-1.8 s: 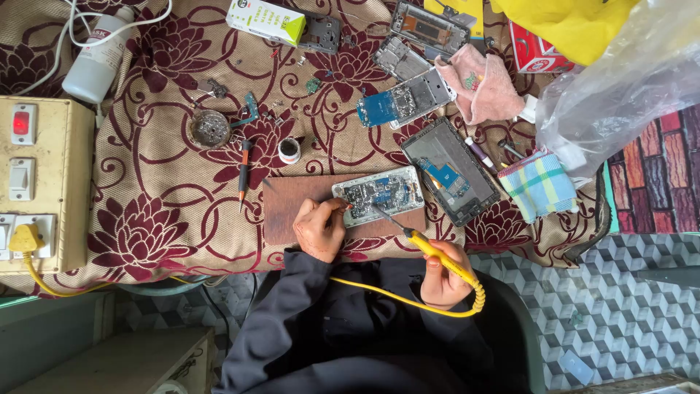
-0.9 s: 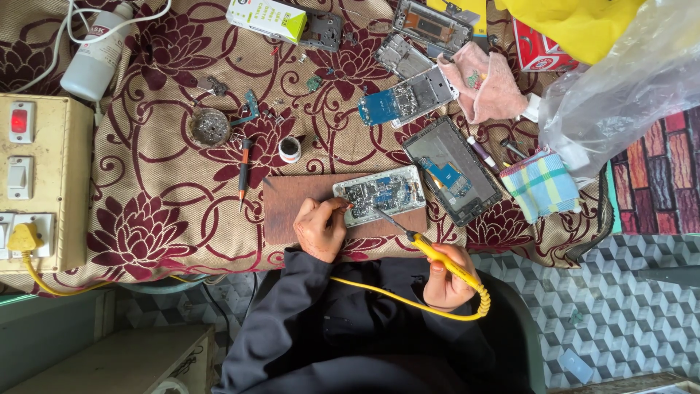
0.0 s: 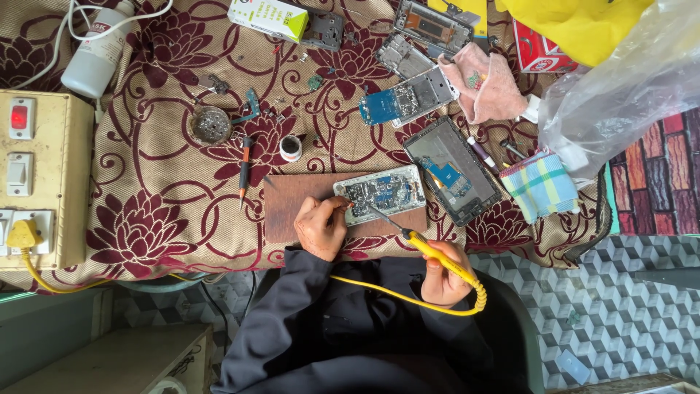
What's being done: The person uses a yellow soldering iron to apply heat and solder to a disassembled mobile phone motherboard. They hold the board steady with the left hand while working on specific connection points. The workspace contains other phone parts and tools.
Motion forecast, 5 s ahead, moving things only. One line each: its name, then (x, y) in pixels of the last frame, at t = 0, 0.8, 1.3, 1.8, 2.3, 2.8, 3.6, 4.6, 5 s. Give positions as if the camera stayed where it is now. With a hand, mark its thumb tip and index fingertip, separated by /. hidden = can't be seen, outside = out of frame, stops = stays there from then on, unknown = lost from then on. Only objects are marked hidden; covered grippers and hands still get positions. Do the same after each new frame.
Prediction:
yellow soldering iron: (436, 254) (433, 257) (431, 252) (428, 258) (425, 257) (417, 262) (422, 264) stops
right hand: (430, 246)/(433, 232) (428, 253)/(432, 235) (424, 249)/(429, 232) (423, 255)/(426, 237) (421, 254)/(423, 236) (411, 260)/(415, 239) (414, 260)/(419, 241) (420, 258)/(422, 240) (419, 256)/(422, 240)

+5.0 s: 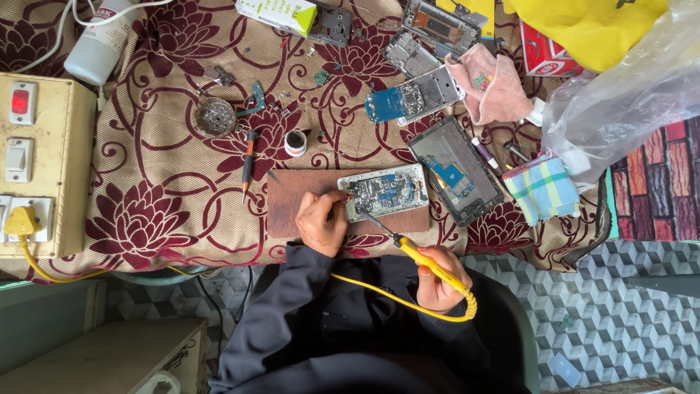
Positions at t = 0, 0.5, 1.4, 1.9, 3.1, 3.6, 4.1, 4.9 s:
yellow soldering iron: (427, 262) (432, 260) (429, 262) (423, 256) (419, 248) (397, 267) (438, 230) (431, 209)
right hand: (421, 256)/(424, 240) (427, 256)/(433, 239) (424, 259)/(429, 241) (415, 254)/(423, 236) (409, 242)/(415, 226) (391, 270)/(390, 254) (432, 227)/(433, 213) (422, 206)/(421, 195)

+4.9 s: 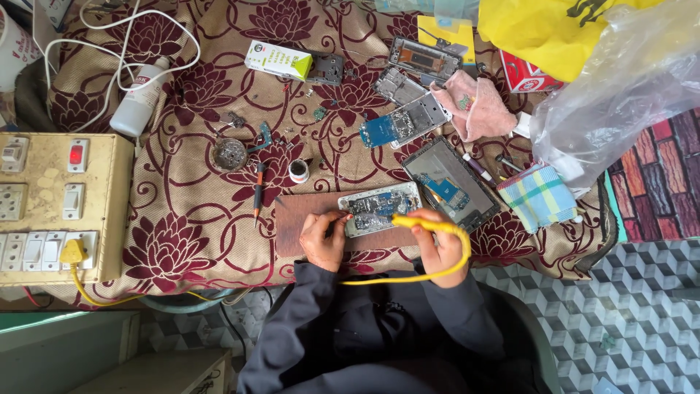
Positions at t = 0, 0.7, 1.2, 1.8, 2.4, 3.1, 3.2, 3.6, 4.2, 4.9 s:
yellow soldering iron: (422, 223) (406, 224) (412, 220) (417, 223) (427, 224) (418, 224) (418, 226) (415, 228) stops
right hand: (414, 221)/(412, 210) (391, 233)/(397, 214) (398, 226)/(400, 210) (404, 228)/(406, 211) (414, 226)/(419, 214) (404, 226)/(409, 212) (404, 227)/(409, 212) (403, 231)/(408, 216) stops

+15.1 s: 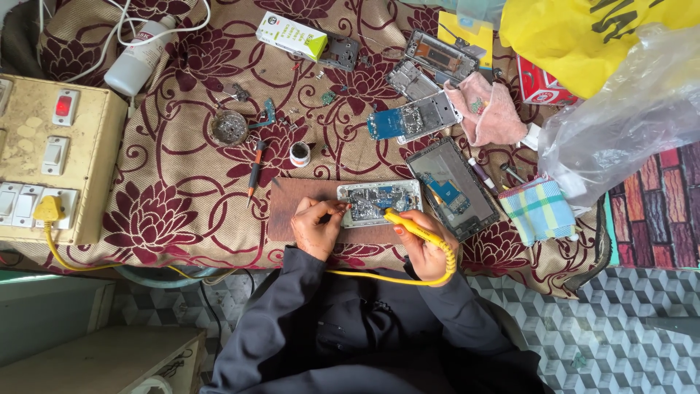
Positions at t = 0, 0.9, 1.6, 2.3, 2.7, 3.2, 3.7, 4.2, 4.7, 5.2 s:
yellow soldering iron: (412, 228) (414, 225) (414, 228) (409, 234) (397, 258) (430, 230) (426, 233) (436, 228) (432, 227) (419, 229)
right hand: (399, 227)/(406, 212) (401, 223)/(408, 210) (401, 227)/(408, 213) (395, 231)/(403, 217) (382, 249)/(391, 239) (418, 225)/(421, 214) (413, 228)/(416, 217) (424, 219)/(425, 210) (420, 220)/(421, 212) (408, 227)/(413, 215)

